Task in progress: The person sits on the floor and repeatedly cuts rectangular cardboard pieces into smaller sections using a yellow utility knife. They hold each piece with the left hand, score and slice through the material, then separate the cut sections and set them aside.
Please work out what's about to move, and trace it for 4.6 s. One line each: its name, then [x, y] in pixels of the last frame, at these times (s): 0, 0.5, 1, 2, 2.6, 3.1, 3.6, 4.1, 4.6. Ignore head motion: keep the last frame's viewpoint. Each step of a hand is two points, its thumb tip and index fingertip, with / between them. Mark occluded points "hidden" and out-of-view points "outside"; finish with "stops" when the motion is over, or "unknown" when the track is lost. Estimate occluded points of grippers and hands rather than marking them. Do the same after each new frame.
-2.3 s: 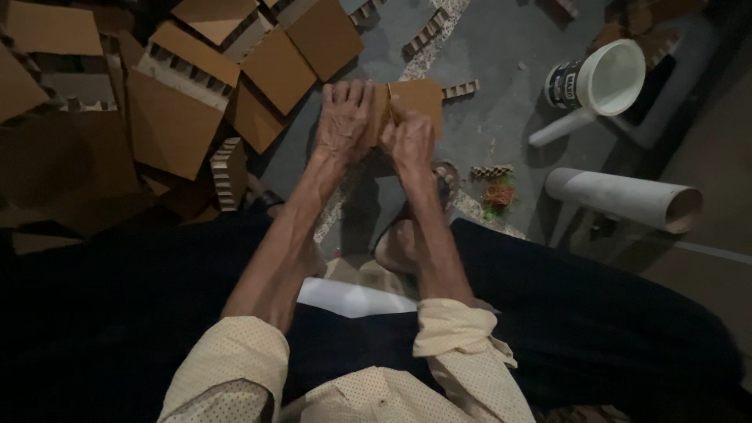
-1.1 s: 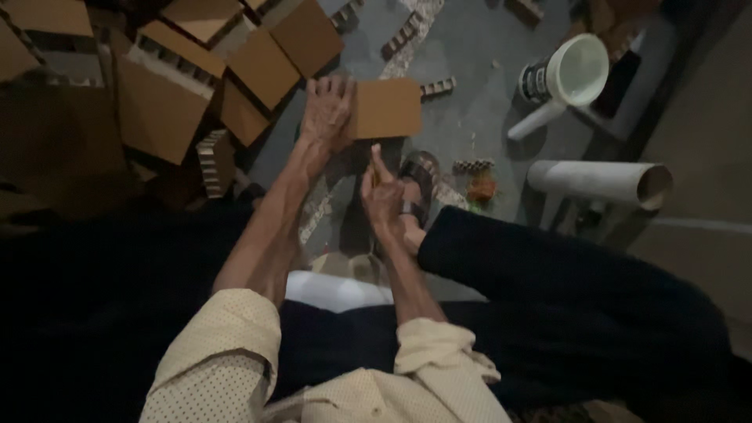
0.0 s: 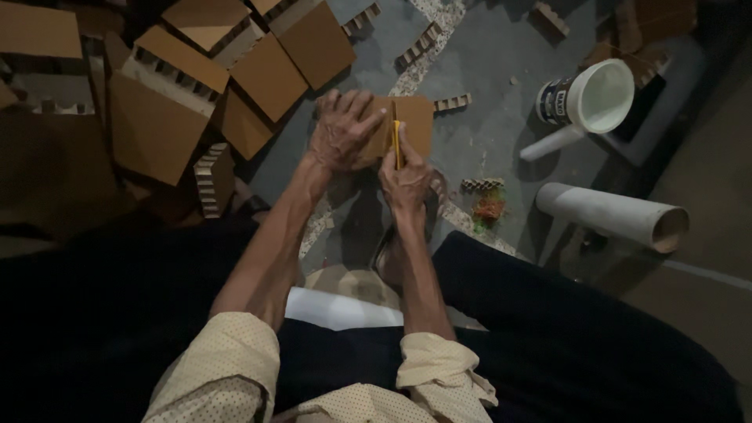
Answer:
yellow utility knife: [397, 142] [396, 140] [397, 139] [396, 139] [396, 165] [394, 177] [395, 182] [405, 177] [397, 136]
right hand: [396, 152]/[405, 120] [397, 150]/[405, 120] [397, 150]/[405, 118] [397, 152]/[398, 125] [397, 178]/[397, 146] [394, 186]/[393, 164] [395, 194]/[398, 166] [403, 193]/[407, 173] [396, 143]/[404, 113]

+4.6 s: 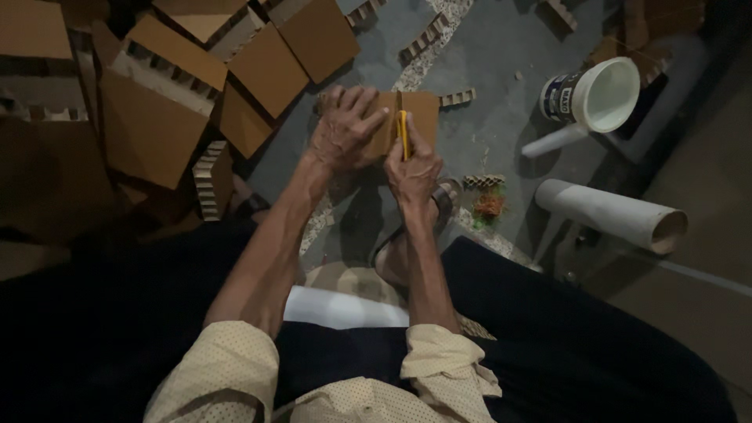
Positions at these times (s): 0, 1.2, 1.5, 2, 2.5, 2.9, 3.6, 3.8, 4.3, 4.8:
yellow utility knife: [404, 134] [393, 179] [391, 178] [393, 180] [466, 207] [481, 212] [476, 187] [470, 183] [485, 181] [463, 178]
rectangular honeycomb cardboard piece: [382, 125] [381, 121] [379, 118] [380, 113] [398, 113] [410, 138] [380, 142] [380, 152] [376, 132] outside
left hand: [374, 154]/[383, 111] [369, 159]/[383, 113] [369, 156]/[383, 113] [372, 152]/[383, 112] [397, 159]/[408, 99] [434, 167]/[420, 118] [448, 145]/[425, 135] [434, 159]/[425, 144] [411, 154]/[426, 109] outside
right hand: [403, 141]/[412, 110] [391, 188]/[399, 162] [387, 188]/[396, 163] [390, 185]/[397, 159] [466, 176]/[469, 183] [511, 175]/[487, 185] [457, 165]/[460, 161] [453, 156]/[465, 155] [487, 161]/[475, 182] [449, 144]/[461, 135]

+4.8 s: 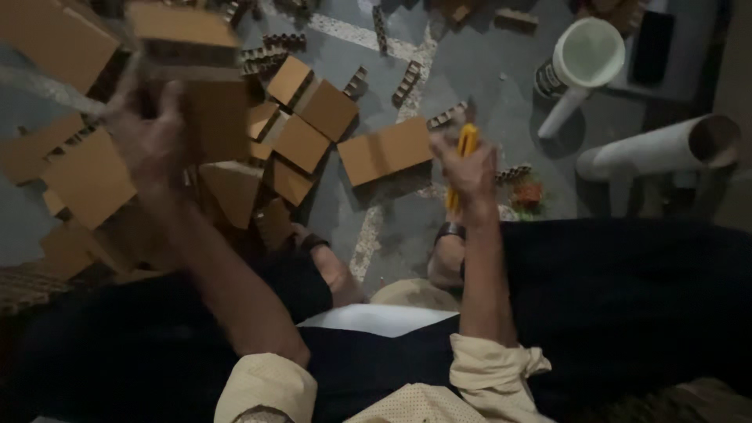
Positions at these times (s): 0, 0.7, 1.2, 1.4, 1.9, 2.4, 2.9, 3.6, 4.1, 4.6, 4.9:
yellow utility knife: [462, 162] [422, 163] [406, 143] [395, 137] [398, 136] [403, 156] [412, 180] [408, 188] [414, 195] [462, 159] [441, 167]
rectangular honeycomb cardboard piece: [192, 82] [185, 179] stops
left hand: [172, 83]/[144, 46] [379, 143]/[363, 99] [370, 170]/[367, 122] [369, 168]/[368, 118] [373, 166]/[369, 120] [371, 168]/[367, 119] [372, 161]/[371, 122] [372, 174]/[370, 130] [371, 173]/[371, 129] [382, 160]/[341, 135] [363, 158]/[354, 169]
right hand: [436, 138]/[447, 130] [417, 167]/[416, 169] [404, 149]/[409, 129] [394, 139]/[394, 119] [401, 140]/[398, 123] [411, 158]/[404, 149] [414, 180]/[408, 168] [407, 190]/[407, 170] [412, 206]/[414, 183] [440, 144]/[455, 145] [420, 153]/[431, 156]

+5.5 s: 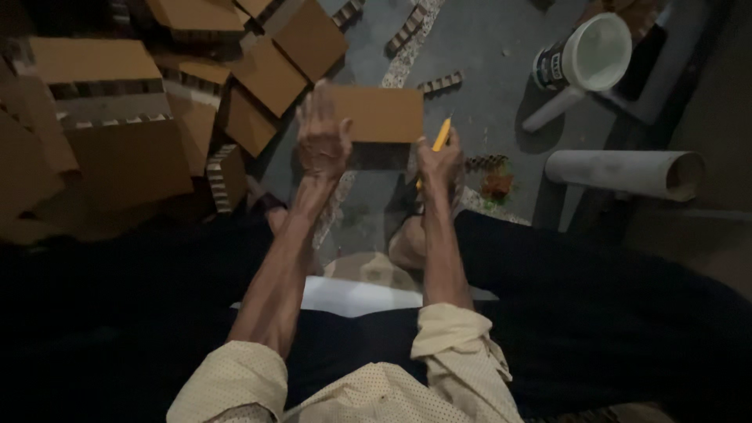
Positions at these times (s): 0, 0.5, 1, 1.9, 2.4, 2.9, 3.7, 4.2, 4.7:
yellow utility knife: [436, 147] [391, 129] [380, 114] [382, 158] [399, 113] [389, 117] [385, 111] [385, 112] [386, 138]
left hand: [349, 118]/[321, 83] [357, 143]/[360, 77] [353, 133]/[357, 75] [352, 142]/[354, 79] [364, 146]/[371, 90] [363, 128]/[372, 94] [368, 135]/[370, 96] [364, 140]/[363, 87] [361, 143]/[363, 88]
right hand: [420, 133]/[445, 124] [388, 128]/[397, 105] [380, 112]/[383, 91] [383, 172]/[382, 155] [396, 118]/[403, 90] [387, 121]/[393, 93] [389, 123]/[391, 91] [385, 121]/[386, 95] [389, 150]/[389, 118]

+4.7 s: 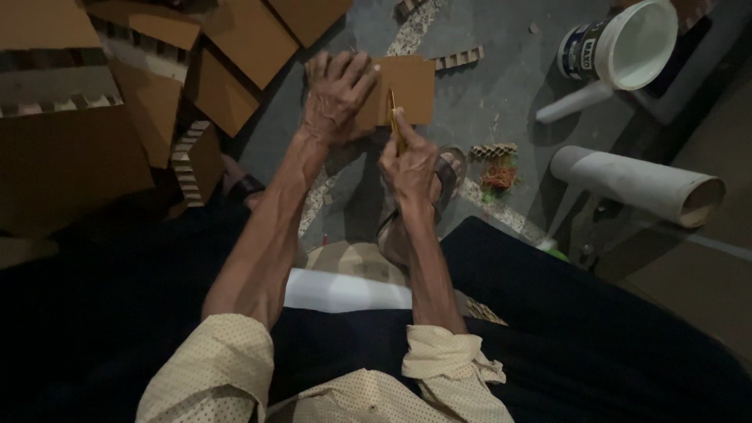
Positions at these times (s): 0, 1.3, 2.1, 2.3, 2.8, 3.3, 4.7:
yellow utility knife: [395, 129] [392, 182] [397, 104] [396, 94] [396, 140] [390, 158] [506, 130]
rectangular honeycomb cardboard piece: [374, 92] [367, 98] [378, 98] [377, 96] [375, 95] [375, 92] [411, 113]
left hand: [367, 130]/[374, 69] [367, 121]/[373, 69] [369, 132]/[376, 75] [367, 133]/[376, 74] [368, 129]/[376, 73] [367, 132]/[377, 73] [463, 101]/[433, 95]
right hand: [397, 142]/[400, 107] [400, 173]/[406, 151] [399, 115]/[403, 83] [402, 97]/[399, 79] [404, 140]/[395, 127] [382, 168]/[395, 141] [484, 112]/[480, 113]

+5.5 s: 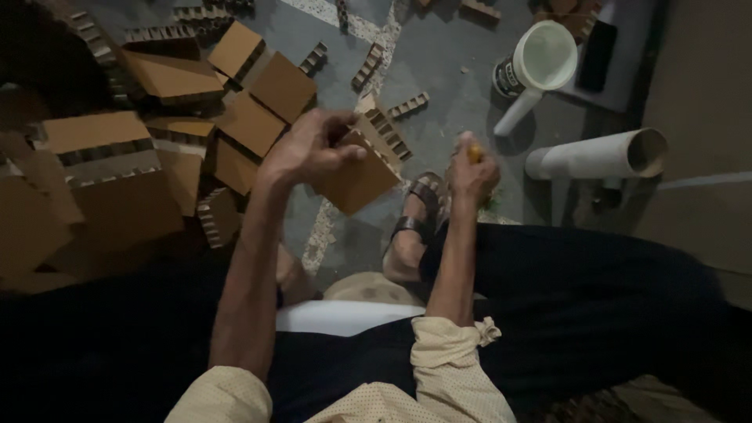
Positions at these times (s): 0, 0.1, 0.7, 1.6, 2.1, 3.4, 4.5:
yellow utility knife: [474, 154] [451, 163] [415, 185] [413, 170] [410, 168] [393, 160] [401, 157]
rectangular honeycomb cardboard piece: [356, 159] [352, 148] [70, 114] [80, 109] stops
left hand: [362, 156]/[359, 120] [354, 151]/[348, 107] [48, 103]/outside [326, 180]/[327, 126] [323, 152]/[308, 149] [316, 159]/[302, 161] [315, 158]/[293, 147]
right hand: [465, 138]/[466, 155] [434, 155]/[457, 168] [389, 179]/[403, 170] [403, 168]/[411, 164] [390, 145]/[399, 155] [378, 154]/[392, 146] [389, 152]/[409, 136]

